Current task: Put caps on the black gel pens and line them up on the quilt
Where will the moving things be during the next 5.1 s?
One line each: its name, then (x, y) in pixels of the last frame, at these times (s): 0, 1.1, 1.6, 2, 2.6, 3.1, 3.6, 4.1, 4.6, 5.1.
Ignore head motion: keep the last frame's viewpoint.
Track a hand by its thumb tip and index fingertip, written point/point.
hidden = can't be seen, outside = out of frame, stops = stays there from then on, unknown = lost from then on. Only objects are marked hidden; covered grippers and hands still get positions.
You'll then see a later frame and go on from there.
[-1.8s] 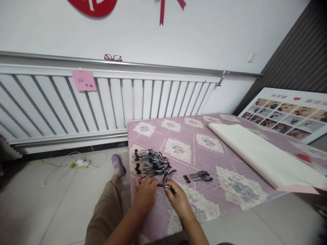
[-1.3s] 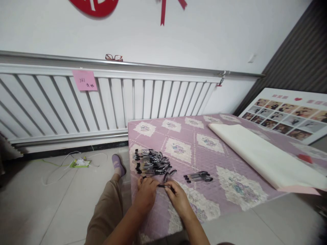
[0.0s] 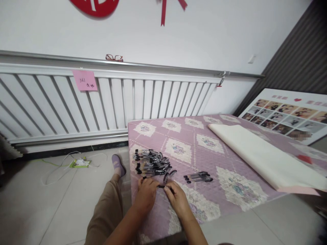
black gel pen: (156, 186) (156, 186) (156, 186) (154, 182) (154, 183) (156, 184) (159, 187) (159, 187) (160, 188) (163, 188)
clear pen cap with black clip: (166, 177) (166, 177) (166, 177) (166, 177) (169, 180) (175, 183) (169, 187) (170, 187) stops
right hand: (166, 187)/(164, 189) (165, 188)/(165, 187) (165, 187)/(166, 191) (168, 177)/(168, 179) (169, 183)/(168, 176) (173, 182)/(174, 179) (165, 188)/(164, 186) (167, 187)/(166, 184) (167, 189)/(165, 187) (169, 187)/(168, 185)

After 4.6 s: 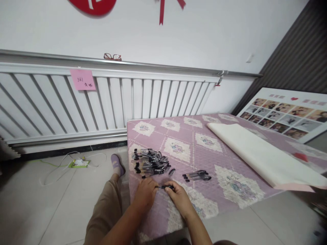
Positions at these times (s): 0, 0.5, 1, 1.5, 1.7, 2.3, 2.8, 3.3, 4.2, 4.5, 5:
black gel pen: (159, 186) (161, 187) (201, 188) (202, 183) stops
black gel pen: hidden hidden hidden hidden hidden hidden hidden (154, 177) (155, 183) stops
clear pen cap with black clip: (168, 186) (170, 186) (213, 189) (212, 182) (212, 182) (211, 182) stops
left hand: (156, 187)/(158, 188) (157, 189)/(160, 184) (156, 186)/(159, 184) (156, 186)/(159, 185) (156, 186)/(159, 185) (155, 184)/(157, 182) (153, 184)/(156, 177) (153, 184)/(156, 179) (154, 185)/(156, 185) stops
right hand: (166, 188)/(164, 186) (168, 186)/(167, 184) (209, 185)/(210, 181) (209, 179)/(210, 177) (209, 179)/(210, 176) (209, 181)/(208, 181) (165, 175)/(163, 172) (168, 175)/(166, 173) (172, 174)/(170, 171) (166, 171)/(164, 169) (165, 172)/(164, 171)

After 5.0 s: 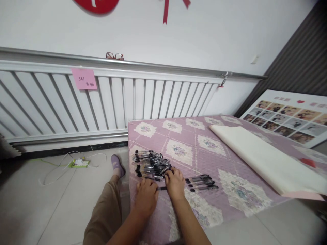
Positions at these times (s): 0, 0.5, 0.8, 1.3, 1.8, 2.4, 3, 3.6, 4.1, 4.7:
right hand: (167, 175)/(165, 174) (173, 182)/(171, 181) (172, 186)/(171, 185) (169, 188)/(168, 188) (168, 190)/(167, 188) (168, 190)/(167, 189) (167, 188)/(165, 193) (167, 188)/(166, 193) (167, 189)/(166, 188) (167, 190)/(167, 193)

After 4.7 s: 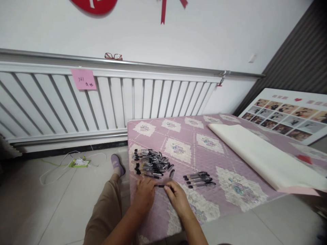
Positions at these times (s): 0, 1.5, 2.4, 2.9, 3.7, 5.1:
black gel pen: (155, 186) (154, 184) (155, 185) (158, 185) (158, 187) (207, 191)
clear pen cap with black clip: (172, 173) (171, 173) (171, 182) (168, 184) (168, 187) (218, 189)
right hand: (166, 186)/(165, 190) (171, 176)/(173, 169) (169, 182)/(170, 176) (166, 185)/(165, 183) (165, 187)/(163, 186) (215, 186)/(215, 184)

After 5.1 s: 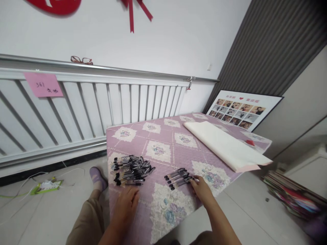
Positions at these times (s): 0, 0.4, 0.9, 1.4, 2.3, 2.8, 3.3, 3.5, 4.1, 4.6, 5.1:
black gel pen: hidden hidden hidden (132, 185) (134, 186) (134, 187) (134, 188) (134, 188) (131, 197) (130, 197) (134, 195)
left hand: (138, 194)/(140, 191) (139, 193)/(141, 191) (134, 192)/(136, 182) (135, 192)/(138, 184) (135, 192)/(139, 186) (134, 191)/(137, 181) (134, 191)/(136, 186) (134, 190)/(135, 185) (130, 199)/(133, 195) (132, 199)/(135, 194) (134, 196)/(136, 194)
right hand: (191, 178)/(191, 176) (190, 178)/(191, 175) (188, 183)/(189, 183) (148, 178)/(144, 177) (144, 174)/(143, 172) (144, 175)/(144, 176) (146, 173)/(145, 174) (142, 179)/(139, 180) (137, 184)/(133, 185) (136, 184)/(134, 187) (152, 179)/(148, 179)

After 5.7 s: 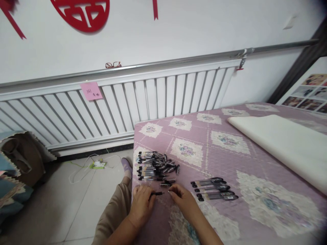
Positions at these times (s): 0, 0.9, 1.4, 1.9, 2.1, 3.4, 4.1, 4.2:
clear pen cap with black clip: (166, 185) (166, 185) (166, 185) (166, 185) (166, 185) (165, 184) (171, 186) (172, 190)
right hand: (170, 191)/(169, 191) (167, 197)/(163, 194) (164, 196)/(163, 198) (165, 197)/(163, 195) (164, 196)/(163, 197) (168, 184)/(165, 184) (173, 187)/(170, 185) (171, 190)/(168, 186)

